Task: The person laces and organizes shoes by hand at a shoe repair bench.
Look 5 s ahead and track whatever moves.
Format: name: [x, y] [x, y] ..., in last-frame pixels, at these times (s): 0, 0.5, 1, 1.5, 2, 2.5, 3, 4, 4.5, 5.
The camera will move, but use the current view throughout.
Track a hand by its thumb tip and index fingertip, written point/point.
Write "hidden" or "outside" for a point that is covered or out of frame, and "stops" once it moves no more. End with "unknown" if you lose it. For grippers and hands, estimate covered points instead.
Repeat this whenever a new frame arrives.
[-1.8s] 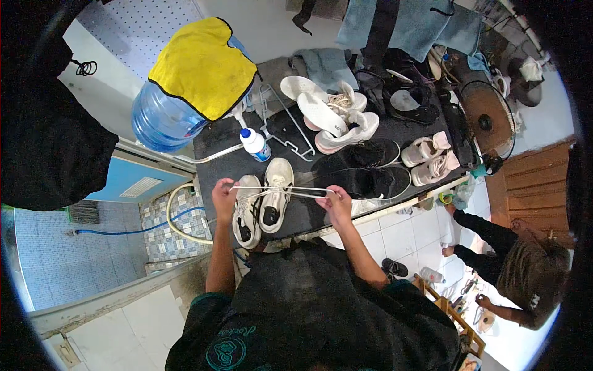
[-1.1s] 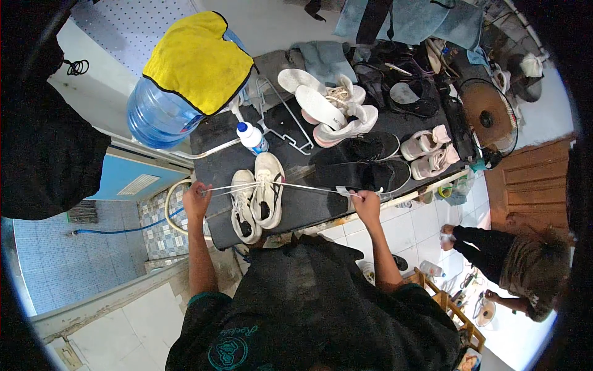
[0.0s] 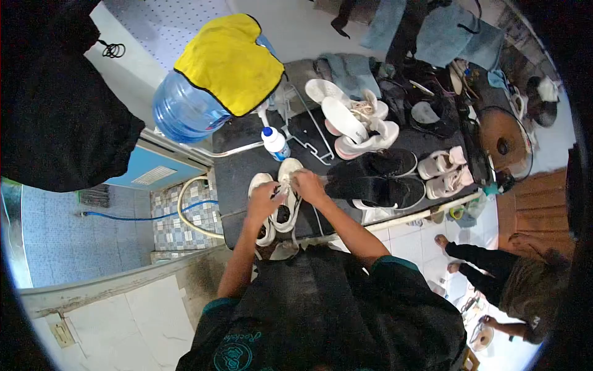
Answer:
white shoelace: [288, 191] [286, 189] [289, 187] [289, 187] [292, 186] [293, 187] [297, 181] stops
left hand: [278, 196]/[274, 187] [276, 202]/[278, 190] [283, 186]/[282, 184] [285, 184]/[280, 182] [286, 188]/[284, 182] [288, 189]/[288, 188] [280, 178]/[278, 177] [278, 175]/[276, 164] [264, 158]/[265, 155] [262, 151]/[260, 149]
right hand: [290, 182]/[290, 178] [293, 175]/[294, 172] [291, 184]/[292, 182] [290, 184]/[292, 181] [293, 183]/[296, 178] [300, 187]/[298, 187] [303, 183]/[300, 183] [313, 189]/[313, 191] [326, 200]/[328, 204] [343, 213]/[347, 211]

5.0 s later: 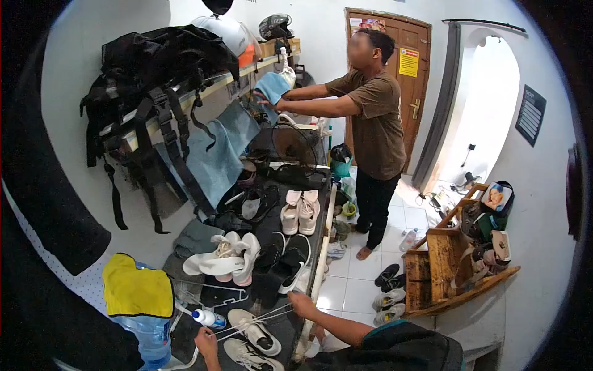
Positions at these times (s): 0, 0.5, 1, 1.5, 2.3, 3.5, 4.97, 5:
white shoelace: [248, 324] [251, 321] [248, 325] [246, 322] [250, 324] [244, 303] [246, 285] [253, 280]
left hand: [210, 331]/[207, 332] [204, 336]/[200, 339] [194, 338]/[194, 341] [193, 342]/[188, 344] [252, 335]/[240, 327] [248, 337]/[239, 327] [250, 321]/[244, 319] [251, 320]/[244, 318]
right hand: [291, 304]/[291, 301] [284, 293]/[295, 302] [290, 294]/[294, 293] [298, 275]/[304, 276] [248, 321]/[247, 318] [224, 290]/[227, 290] [234, 256]/[236, 250] [239, 254]/[241, 248]

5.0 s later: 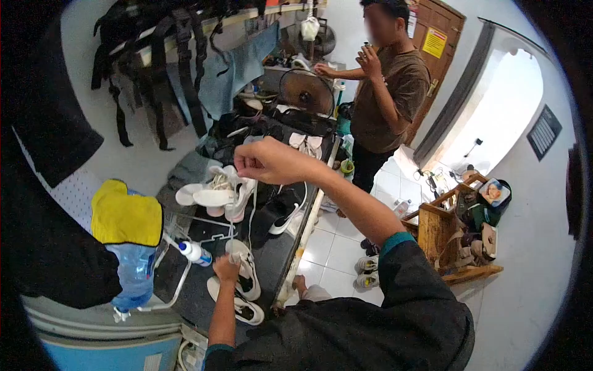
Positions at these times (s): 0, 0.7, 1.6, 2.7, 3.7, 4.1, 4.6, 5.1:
white shoelace: [248, 209] [261, 170] [205, 214] [240, 239] stops
white shoelace: [229, 301] [229, 301] [229, 301] [229, 301] [227, 302] [224, 299] [214, 295] [224, 302]
left hand: [235, 262]/[229, 260] [232, 263]/[226, 263] [224, 266]/[200, 252] [217, 221]/[219, 222] [225, 311]/[222, 311] [220, 303]/[220, 304] [205, 301]/[205, 301] [227, 309]/[221, 305]
right hand: [238, 178]/[241, 172] [261, 132]/[269, 127] [209, 164]/[213, 161] [274, 260]/[271, 257] [232, 306]/[229, 301] [230, 306]/[228, 300] [217, 301]/[219, 298] [218, 293]/[217, 289]

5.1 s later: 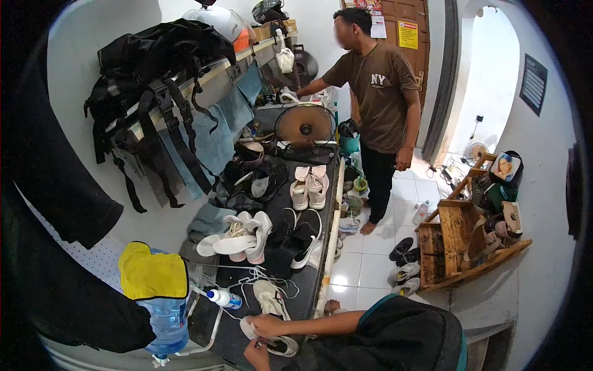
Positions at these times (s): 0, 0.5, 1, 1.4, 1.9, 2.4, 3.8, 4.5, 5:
white shoelace: [258, 337] [258, 337] [254, 354] [253, 339] [260, 339] [260, 338] [258, 334] [254, 333] [268, 335]
left hand: [263, 342]/[257, 340] [262, 342]/[253, 337] [225, 359]/[221, 353] [246, 359]/[240, 352] [269, 342]/[265, 345] [267, 348]/[260, 348] [279, 352]/[267, 344] [279, 352]/[269, 347] [277, 344]/[271, 342]
right hand: [251, 329]/[250, 325] [263, 342]/[266, 338] [261, 309]/[264, 314] [267, 325]/[266, 320] [270, 340]/[269, 338] [262, 345]/[260, 341] [251, 331]/[257, 331] [230, 311]/[226, 312] [279, 333]/[279, 331]

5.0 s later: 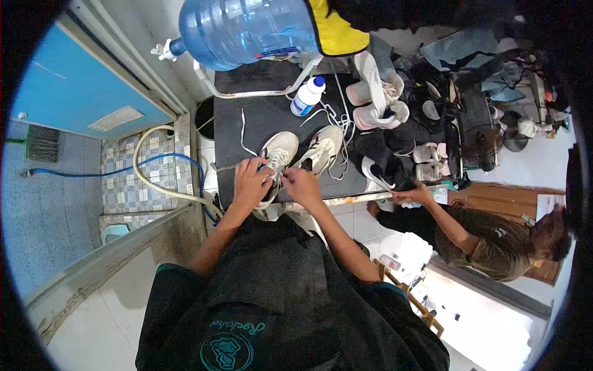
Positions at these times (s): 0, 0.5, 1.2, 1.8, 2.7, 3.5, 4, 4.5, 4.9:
left hand: [269, 181]/[272, 174] [262, 177]/[264, 170] [269, 188]/[265, 168] [270, 189]/[267, 169] [262, 166]/[258, 165] [269, 161]/[266, 157] [269, 168]/[269, 163] [262, 167]/[263, 162] [261, 172]/[263, 167]
right hand: [285, 178]/[286, 175] [277, 170]/[279, 170] [291, 176]/[294, 177] [307, 172]/[308, 171] [272, 167]/[275, 161] [280, 168]/[283, 167] [276, 173]/[279, 172] [285, 174]/[287, 167] [287, 177]/[291, 172]

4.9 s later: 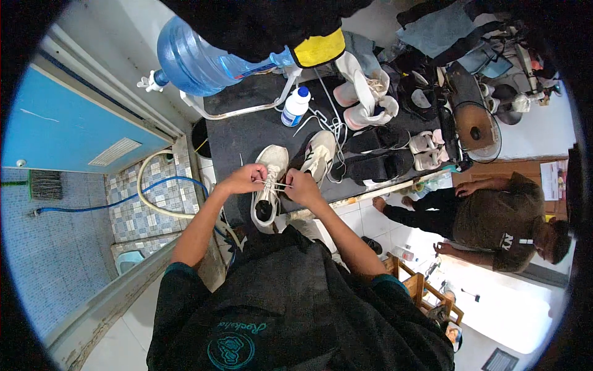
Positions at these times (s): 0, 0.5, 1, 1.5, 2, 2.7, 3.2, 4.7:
cream sneaker with black stripes: [268, 185] [269, 178] [269, 178] [245, 170] [266, 172] stops
white shoelace: [271, 183] [271, 173] [273, 173] [242, 169] [258, 164] [254, 182] [272, 167] [270, 165]
left hand: [263, 186]/[264, 182] [248, 172]/[250, 170] [236, 162]/[235, 167] [218, 157]/[219, 156] [242, 152]/[231, 152] [217, 198]/[210, 200] [269, 172]/[267, 168] [259, 167]/[258, 168]
right hand: [288, 188]/[291, 182] [293, 178]/[293, 173] [317, 179]/[314, 178] [345, 192]/[346, 202] [275, 196]/[278, 183] [282, 187]/[288, 181] [276, 170]/[279, 170] [275, 168]/[278, 169]

